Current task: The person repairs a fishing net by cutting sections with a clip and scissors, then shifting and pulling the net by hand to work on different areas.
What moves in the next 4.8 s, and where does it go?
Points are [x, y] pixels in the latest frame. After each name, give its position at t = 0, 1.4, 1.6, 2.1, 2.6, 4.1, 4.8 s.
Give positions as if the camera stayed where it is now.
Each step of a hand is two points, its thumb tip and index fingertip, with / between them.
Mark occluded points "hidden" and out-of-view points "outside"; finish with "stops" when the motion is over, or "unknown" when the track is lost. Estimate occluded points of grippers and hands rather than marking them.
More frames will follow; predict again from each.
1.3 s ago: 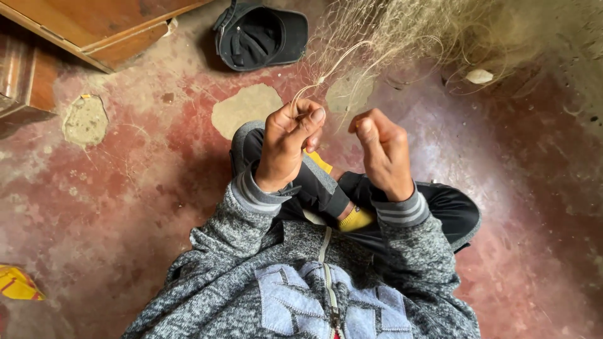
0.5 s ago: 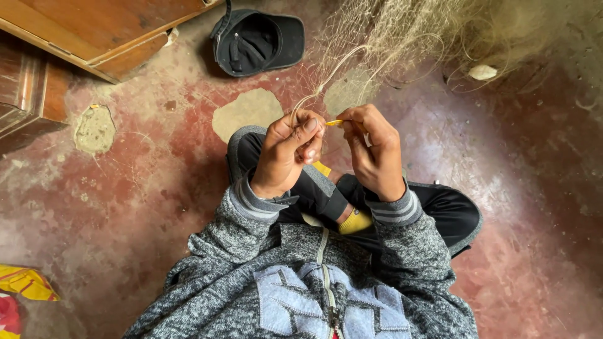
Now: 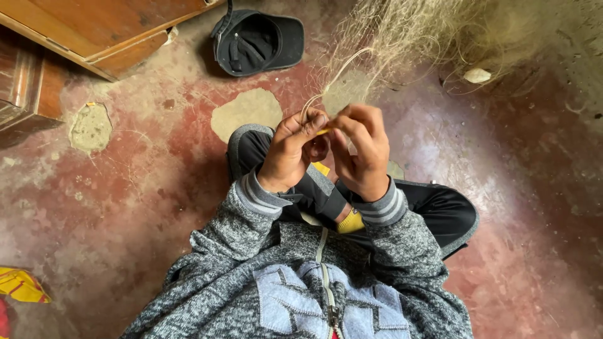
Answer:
yellow netting needle: [325, 132] [421, 200] [395, 218] [341, 263] [400, 189] [378, 109] [395, 155]
pale fishing net: [396, 33] [378, 42] [379, 42] [383, 42] [373, 45] [343, 52] [355, 60]
left hand: [323, 116]/[326, 124] [319, 108]/[317, 83] [332, 105]/[334, 108] [325, 105]/[325, 111] [303, 115]/[317, 106] [286, 130]/[292, 132] [288, 138]/[290, 145]
right hand: [335, 126]/[332, 119] [412, 194]/[399, 188] [391, 212]/[376, 208] [344, 252]/[327, 252] [378, 178]/[368, 171] [357, 92]/[354, 91] [401, 157]/[390, 150]

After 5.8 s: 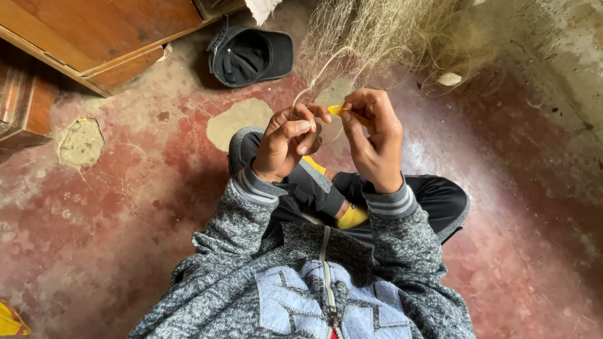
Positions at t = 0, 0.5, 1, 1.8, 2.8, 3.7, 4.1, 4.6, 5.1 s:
yellow netting needle: [345, 112] [360, 141] [345, 153] [392, 164] [379, 171] [404, 186] [409, 190] [426, 189] [428, 201]
left hand: [307, 124]/[311, 129] [318, 126]/[319, 130] [322, 123]/[323, 123] [317, 126]/[320, 126] [295, 111]/[299, 109] [308, 115]/[312, 117] [308, 115]/[310, 114] [308, 113]/[309, 111] [318, 114]/[319, 113]
right hand: [346, 109]/[348, 97] [366, 141]/[361, 131] [355, 159]/[356, 136] [393, 167]/[383, 170] [354, 162]/[350, 163] [378, 171]/[372, 174] [380, 173]/[376, 176] [396, 169]/[389, 170] [394, 178]/[390, 179]

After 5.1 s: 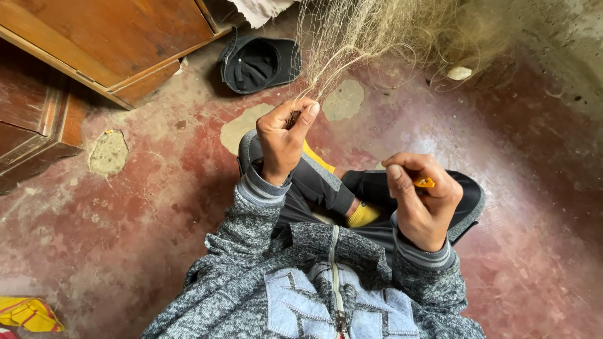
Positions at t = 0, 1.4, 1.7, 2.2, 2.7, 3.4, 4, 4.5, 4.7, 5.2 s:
yellow netting needle: [424, 183] [372, 201] [353, 135] [363, 26] [348, 96] [369, 113] [379, 113] [378, 114] [380, 105] [366, 119]
pale fishing net: [369, 32] [365, 31] [359, 28] [344, 24] [356, 21] [386, 17] [379, 12] [376, 12] [375, 12] [367, 10]
left hand: [315, 106]/[317, 105] [314, 108]/[316, 105] [318, 112]/[313, 99] [295, 101]/[302, 103] [297, 96]/[303, 88] [319, 83]/[325, 84] [303, 87]/[309, 98] [306, 93]/[311, 105] [304, 91]/[308, 106] [292, 89]/[295, 108]
right hand: [389, 162]/[385, 164] [342, 196]/[334, 192] [318, 133]/[312, 128] [367, 23]/[366, 39] [328, 92]/[329, 70] [345, 112]/[341, 116] [355, 109]/[353, 114] [392, 97]/[374, 90] [381, 106]/[369, 111] [370, 119]/[362, 123]

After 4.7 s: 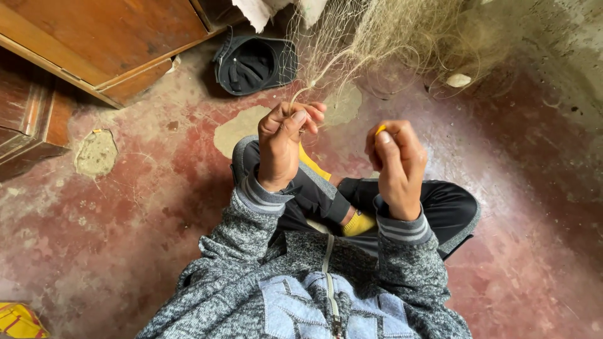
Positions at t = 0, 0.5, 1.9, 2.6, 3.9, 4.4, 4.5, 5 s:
yellow netting needle: [381, 130] [366, 143] [346, 130] [459, 107] [336, 132] [327, 140] [326, 137] [335, 125]
pale fishing net: [379, 34] [371, 34] [374, 39] [374, 43] stops
left hand: [302, 112]/[305, 127] [289, 113]/[291, 131] [297, 129]/[313, 131] [299, 134]/[313, 136] [283, 135]/[297, 136] stops
right hand: [382, 131]/[369, 135] [370, 143]/[361, 146] [343, 128]/[346, 120] [469, 93]/[470, 99] [347, 129]/[341, 131] [333, 143]/[324, 132] [335, 142]/[327, 131] [345, 131]/[335, 120]

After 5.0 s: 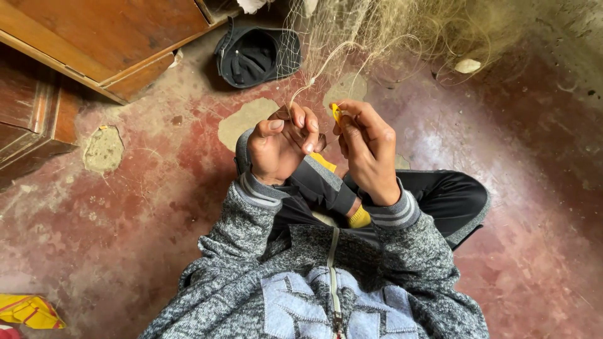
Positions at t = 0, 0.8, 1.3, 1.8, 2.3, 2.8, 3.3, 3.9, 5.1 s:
yellow netting needle: [336, 114] [330, 99] [337, 98] [322, 110] [318, 109] [324, 122] [324, 116] [331, 123] [333, 126]
right hand: [347, 120]/[336, 109] [344, 96]/[336, 97] [350, 98]/[342, 96] [329, 104]/[329, 107] [327, 105]/[325, 107] [327, 116]/[325, 122] [330, 110]/[327, 114] [338, 118]/[335, 110] [344, 124]/[340, 119]

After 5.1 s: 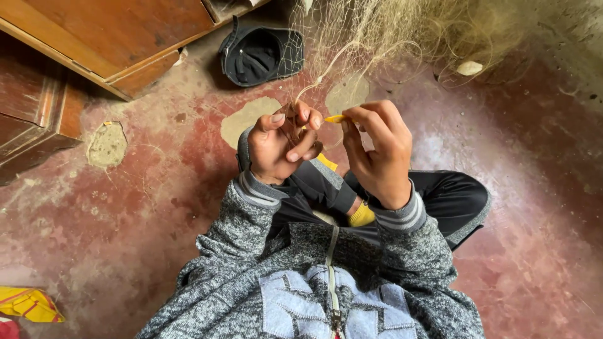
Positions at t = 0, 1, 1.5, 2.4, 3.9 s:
yellow netting needle: [336, 119] [343, 139] [499, 143] [417, 124] [366, 211]
pale fishing net: [382, 28] [380, 30] [372, 31] [369, 31] [363, 36]
left hand: [280, 119]/[303, 118] [297, 127]/[314, 121] [297, 124]/[309, 125] [291, 125]/[306, 122] [287, 126]/[304, 125]
right hand: [347, 117]/[343, 112] [342, 131]/[335, 125] [471, 148]/[470, 142] [406, 114]/[394, 109] [359, 200]/[339, 194]

